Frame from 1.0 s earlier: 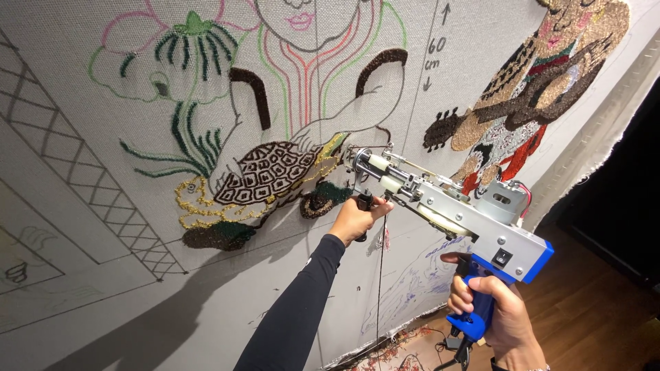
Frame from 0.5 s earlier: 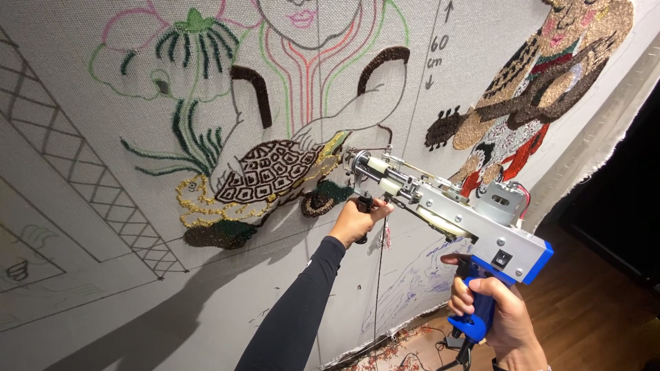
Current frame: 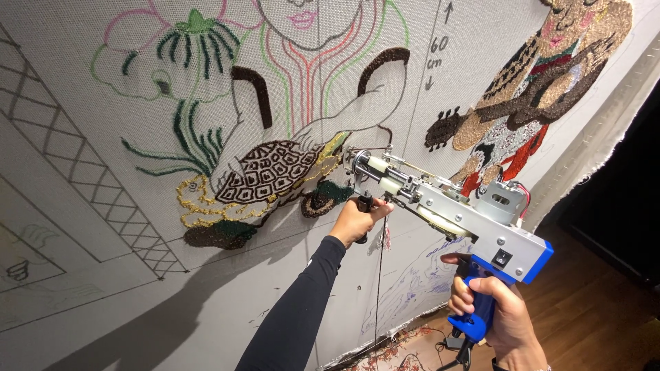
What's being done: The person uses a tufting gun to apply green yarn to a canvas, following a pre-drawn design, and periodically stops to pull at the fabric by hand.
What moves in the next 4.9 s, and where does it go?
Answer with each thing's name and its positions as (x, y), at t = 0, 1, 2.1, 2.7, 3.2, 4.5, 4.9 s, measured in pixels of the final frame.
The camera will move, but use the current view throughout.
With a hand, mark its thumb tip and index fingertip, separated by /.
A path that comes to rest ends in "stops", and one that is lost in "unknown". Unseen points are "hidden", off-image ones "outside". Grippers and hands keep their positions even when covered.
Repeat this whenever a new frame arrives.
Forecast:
silver and blue tufting gun: (469, 225) (452, 213) (428, 207) (432, 210) (431, 206) (430, 198) (432, 196)
left hand: (392, 207)/(385, 211) (385, 199)/(378, 202) (369, 186)/(361, 180) (367, 185)/(359, 177) (366, 183)/(359, 174) (367, 176)/(358, 172) (366, 177)/(359, 173)
right hand: (474, 282)/(447, 260) (460, 268)/(439, 250) (423, 254)/(415, 251) (423, 254)/(409, 249) (424, 250)/(412, 248) (426, 243)/(413, 241) (428, 241)/(413, 239)

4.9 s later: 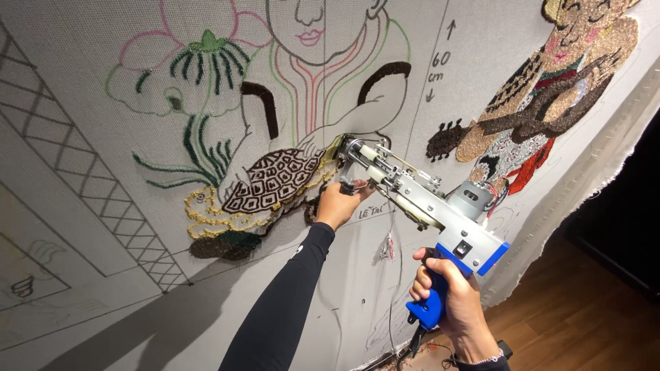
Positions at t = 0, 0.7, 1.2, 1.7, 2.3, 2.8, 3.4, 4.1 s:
silver and blue tufting gun: (437, 213) (439, 213) (439, 213) (443, 210) (485, 231) (514, 235) (479, 232) (332, 256)
left hand: (371, 193)/(364, 189) (370, 191)/(363, 187) (374, 190)/(363, 186) (376, 189)/(364, 186) (396, 211)/(401, 188) (427, 209)/(430, 211) (391, 220)/(394, 224) (280, 287)/(283, 293)
right hand: (433, 260)/(419, 258) (432, 261)/(417, 260) (432, 261)/(420, 259) (435, 261)/(423, 259) (494, 284)/(460, 266) (530, 293)/(490, 272) (503, 282)/(473, 267) (441, 208)/(382, 221)

